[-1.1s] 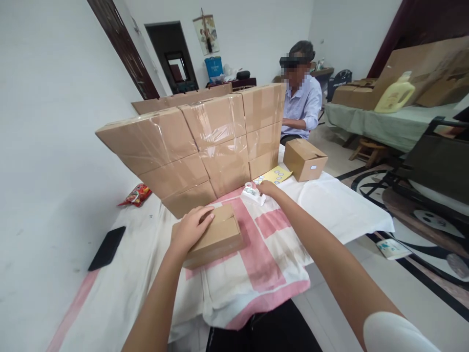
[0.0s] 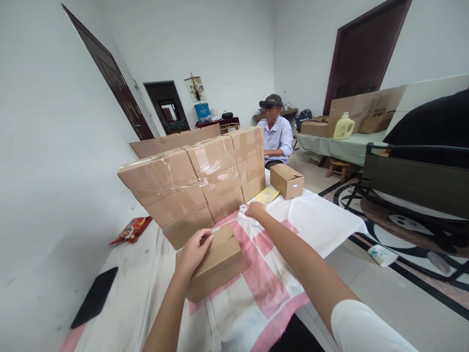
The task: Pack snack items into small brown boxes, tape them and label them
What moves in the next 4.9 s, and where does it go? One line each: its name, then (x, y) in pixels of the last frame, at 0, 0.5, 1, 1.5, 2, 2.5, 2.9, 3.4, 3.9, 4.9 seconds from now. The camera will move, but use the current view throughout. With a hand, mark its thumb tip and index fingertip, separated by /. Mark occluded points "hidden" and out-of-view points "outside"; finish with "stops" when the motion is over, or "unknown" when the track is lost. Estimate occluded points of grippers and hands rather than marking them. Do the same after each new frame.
right hand: (246, 211)/(250, 209) (249, 207)/(251, 209) (255, 206)/(256, 208) (248, 214)/(251, 211) (257, 210)/(253, 211) (252, 210)/(257, 215) (254, 211)/(257, 212) (258, 209)/(262, 213) (262, 211)/(267, 214) (263, 208)/(267, 211)

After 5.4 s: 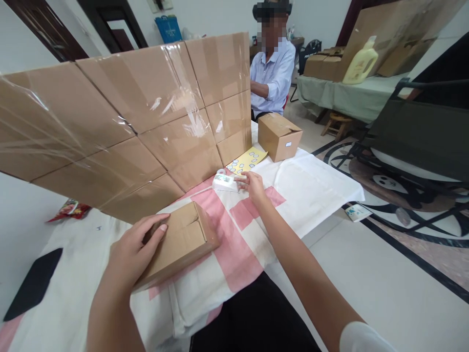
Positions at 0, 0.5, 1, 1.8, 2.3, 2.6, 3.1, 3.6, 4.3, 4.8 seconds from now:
right hand: (243, 173)/(248, 177) (244, 176)/(254, 179) (235, 177)/(246, 177) (240, 181)/(248, 177) (243, 179)/(247, 176) (246, 169)/(250, 171) (233, 180)/(235, 173) (236, 176)/(241, 174) (238, 172)/(245, 171) (239, 177)/(244, 172)

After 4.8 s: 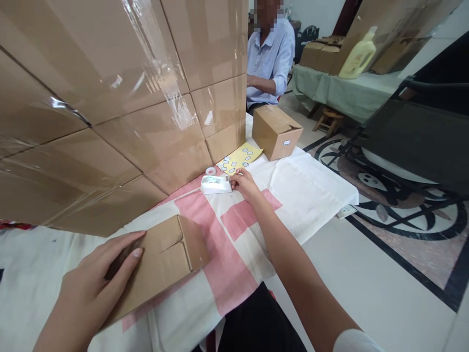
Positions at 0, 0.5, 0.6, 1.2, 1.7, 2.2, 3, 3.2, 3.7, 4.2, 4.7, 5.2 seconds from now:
small brown cardboard box: (152, 267) (151, 266) (152, 265) (154, 265) (156, 261) (151, 266) (183, 304) (184, 305) outside (173, 337) (176, 330) (186, 310)
strip of clear tape: hidden hidden hidden hidden hidden (232, 177) (153, 236) (148, 237) (113, 285) (73, 326) (162, 269) (179, 256)
left hand: (139, 252)/(142, 236) (137, 255)/(140, 236) (137, 254)/(140, 236) (137, 255)/(142, 238) (139, 252)/(145, 236) (140, 242)/(147, 230) (158, 277)/(153, 257) (159, 274)/(157, 262) (121, 311)/(119, 276) unknown
right hand: (231, 179)/(238, 173) (225, 178)/(237, 174) (226, 178)/(237, 174) (232, 180)/(236, 173) (228, 181)/(233, 175) (231, 180)/(236, 175) (175, 270)/(142, 228) (159, 277)/(141, 217) (142, 315)/(109, 256) (173, 282)/(150, 268) (187, 261)/(176, 258) (195, 257)/(175, 261)

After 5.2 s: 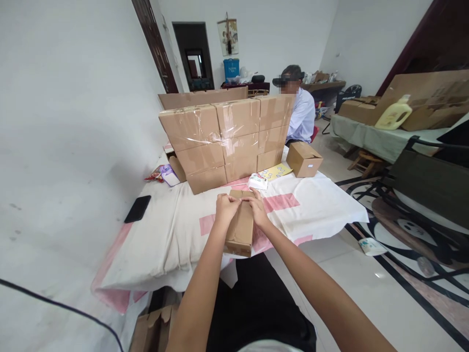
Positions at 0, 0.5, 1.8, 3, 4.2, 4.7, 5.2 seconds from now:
small brown cardboard box: (240, 225) (240, 224) (219, 207) (228, 207) (228, 208) (231, 208) (198, 233)
small blue-edged white label: hidden hidden hidden hidden hidden (261, 174) (246, 206)
left hand: (238, 194)/(234, 191) (238, 198)/(232, 197) (229, 187)/(222, 183) (231, 201)/(233, 183) (232, 200)/(234, 183) (230, 212)/(237, 194) unknown
right hand: (250, 200)/(240, 200) (248, 204)/(242, 191) (233, 193)/(232, 185) (273, 177)/(272, 177) (273, 178)/(271, 176) (260, 174)/(262, 177) (249, 207)/(247, 207)

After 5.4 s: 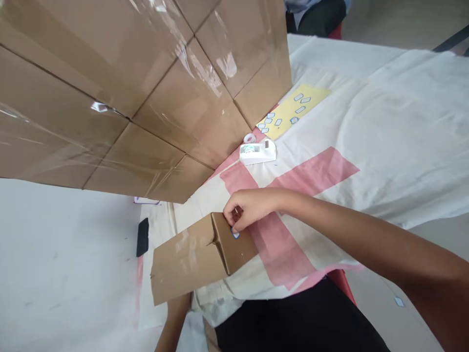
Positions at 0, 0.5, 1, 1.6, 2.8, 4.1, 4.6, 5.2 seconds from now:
small brown cardboard box: (202, 256) (202, 261) (200, 257) (201, 261) (196, 251) (189, 249) (277, 233) (386, 88)
small blue-edged white label: (235, 233) (233, 232) (231, 235) (226, 245) (220, 260) (220, 270) hidden hidden
left hand: (188, 277)/(189, 269) (188, 282)/(190, 282) (188, 279)/(190, 272) (191, 277)/(188, 272) (213, 286)/(172, 275) unknown
right hand: (236, 237)/(238, 231) (234, 237)/(238, 234) (232, 237)/(236, 228) (229, 240)/(213, 231) (227, 257)/(225, 236) (219, 261)/(226, 243) outside/(341, 329) (444, 159)/(451, 179)

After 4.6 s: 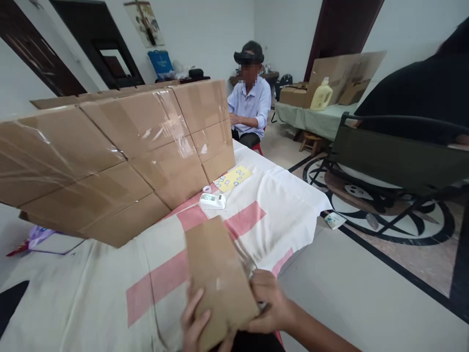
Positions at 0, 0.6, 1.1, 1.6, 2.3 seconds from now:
small brown cardboard box: (220, 279) (278, 176) (267, 153) (276, 146) (276, 146)
small blue-edged white label: hidden hidden (271, 156) (261, 160) hidden
purple snack packet: (53, 241) (53, 241) (53, 241) (53, 241) (32, 234)
left hand: (227, 317)/(207, 306) (282, 186)/(275, 172) (271, 161)/(262, 147) (182, 247)/(178, 254) (22, 242)/(26, 231)
right hand: (234, 335)/(256, 308) (288, 207)/(291, 215) (289, 209)/(292, 216) (273, 209)/(281, 220) (35, 225)/(59, 219)

